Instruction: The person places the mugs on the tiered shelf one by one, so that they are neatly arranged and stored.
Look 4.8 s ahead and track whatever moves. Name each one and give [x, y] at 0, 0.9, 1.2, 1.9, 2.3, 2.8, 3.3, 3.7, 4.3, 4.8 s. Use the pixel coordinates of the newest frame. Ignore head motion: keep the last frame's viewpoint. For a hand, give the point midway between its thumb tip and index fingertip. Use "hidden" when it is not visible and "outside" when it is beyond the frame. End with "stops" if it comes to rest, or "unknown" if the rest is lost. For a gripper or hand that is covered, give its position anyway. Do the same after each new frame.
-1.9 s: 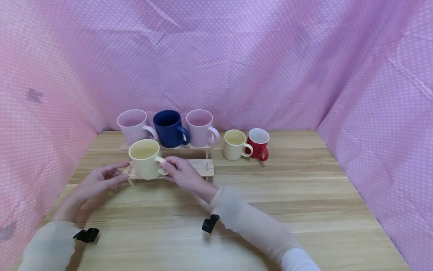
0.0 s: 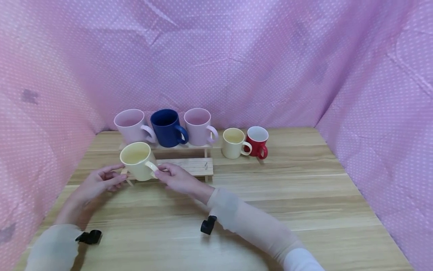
right hand: [150, 172] [160, 174] [184, 170] [266, 142] [270, 146] [263, 152] stops

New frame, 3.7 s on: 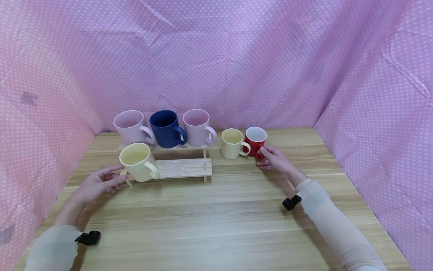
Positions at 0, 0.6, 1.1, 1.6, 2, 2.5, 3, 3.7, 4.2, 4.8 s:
red mug with white inside: [255, 142] [255, 142] [255, 142] [262, 132] [250, 129] [201, 158] [177, 164] [167, 161] stops
right hand: [258, 151] [258, 151] [260, 152] [269, 144] [263, 146] [215, 167] [188, 168] [177, 168] stops

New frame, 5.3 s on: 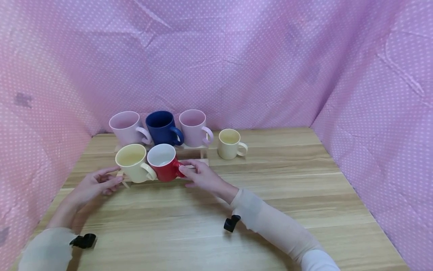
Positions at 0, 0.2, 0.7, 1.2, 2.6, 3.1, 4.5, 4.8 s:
pale yellow mug: [229, 144] [229, 144] [229, 144] [229, 144] [229, 144] [229, 144] [231, 150] [232, 154]
right hand: [175, 167] [175, 168] [189, 169] [233, 143] [239, 147] [238, 146] [238, 156] [240, 159]

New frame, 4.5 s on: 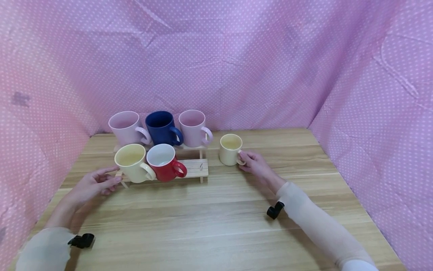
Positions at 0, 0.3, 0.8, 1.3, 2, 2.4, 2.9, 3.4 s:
pale yellow mug: [231, 150] [231, 154] [214, 161] [198, 159] [192, 160] stops
right hand: [237, 157] [239, 159] [228, 168] [210, 165] [204, 166] [202, 170] stops

